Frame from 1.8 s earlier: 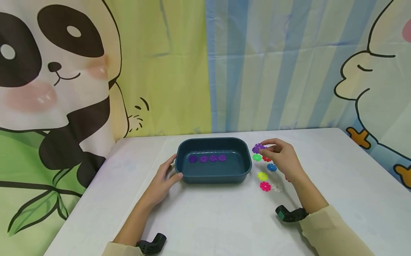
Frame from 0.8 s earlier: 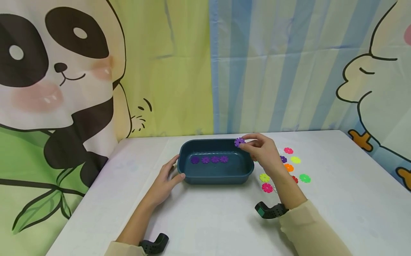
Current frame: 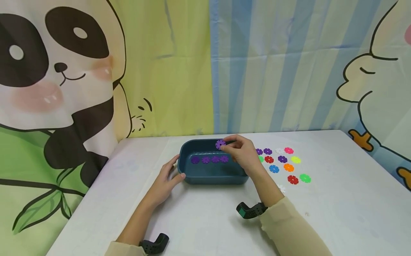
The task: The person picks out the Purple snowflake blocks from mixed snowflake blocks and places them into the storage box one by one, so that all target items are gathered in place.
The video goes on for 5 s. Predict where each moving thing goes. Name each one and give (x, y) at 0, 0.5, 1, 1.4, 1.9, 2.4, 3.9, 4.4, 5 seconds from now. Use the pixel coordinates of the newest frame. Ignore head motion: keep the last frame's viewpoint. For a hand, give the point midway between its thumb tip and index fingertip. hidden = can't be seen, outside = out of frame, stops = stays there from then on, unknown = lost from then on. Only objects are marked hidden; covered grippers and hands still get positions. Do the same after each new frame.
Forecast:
purple snowflake block: (221, 144) (211, 147) (203, 154) (197, 162) (194, 170) stops
right hand: (220, 144) (211, 147) (203, 153) (195, 161) (193, 169) (193, 169) (215, 150) (231, 144) (250, 142)

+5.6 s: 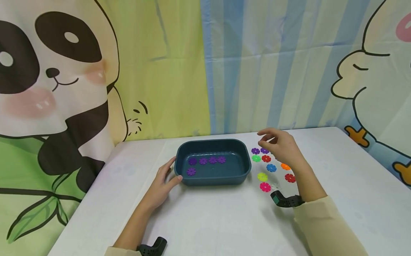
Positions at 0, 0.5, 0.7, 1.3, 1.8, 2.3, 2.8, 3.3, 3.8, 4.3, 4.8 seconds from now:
purple snowflake block: (279, 158) (279, 158) (279, 158) (279, 158) (280, 158) (280, 157) (279, 157) (280, 156) (278, 149) (275, 143) (266, 139)
right hand: (258, 139) (266, 143) (270, 144) (279, 152) (279, 157) (279, 158) (280, 158) (278, 156) (278, 148) (276, 142) (267, 138)

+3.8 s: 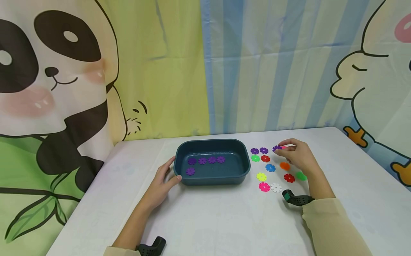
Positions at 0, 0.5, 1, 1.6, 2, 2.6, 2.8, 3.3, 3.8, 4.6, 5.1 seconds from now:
purple snowflake block: (277, 149) (274, 143) (265, 139) (255, 138) (246, 139) (232, 143) (226, 145) (216, 149) (211, 153) (205, 166) (203, 170)
right hand: (277, 148) (275, 142) (267, 138) (256, 138) (247, 139) (233, 143) (227, 145) (217, 149) (210, 153) (203, 168) (202, 171)

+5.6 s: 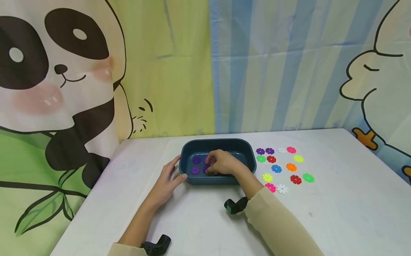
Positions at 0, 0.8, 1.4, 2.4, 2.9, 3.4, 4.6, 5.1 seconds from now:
right hand: (204, 169) (210, 163) (218, 152) (249, 130) (265, 130) (269, 141) (270, 151) (270, 151)

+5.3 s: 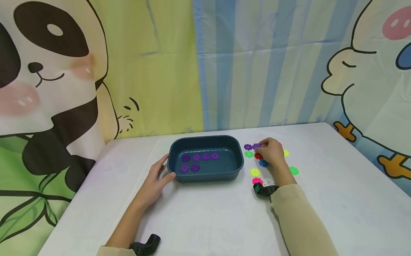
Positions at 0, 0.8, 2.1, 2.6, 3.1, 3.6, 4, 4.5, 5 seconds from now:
purple snowflake block: (257, 146) (257, 144) (252, 123) (241, 124) (228, 130) (217, 135) (211, 142) (204, 150) (204, 156)
right hand: (257, 147) (258, 144) (254, 122) (243, 123) (229, 128) (218, 134) (211, 140) (203, 149) (202, 157)

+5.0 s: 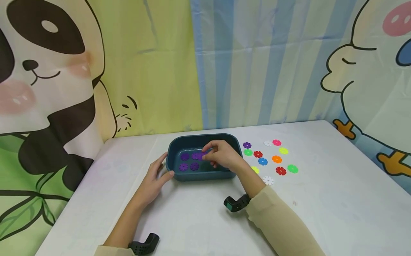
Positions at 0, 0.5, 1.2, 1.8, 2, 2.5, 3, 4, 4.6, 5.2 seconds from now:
purple snowflake block: (203, 155) (205, 161) (206, 165) stops
right hand: (201, 156) (203, 161) (204, 163) (204, 161) (204, 160) (202, 157) (202, 144) (212, 131) (227, 121) (235, 118)

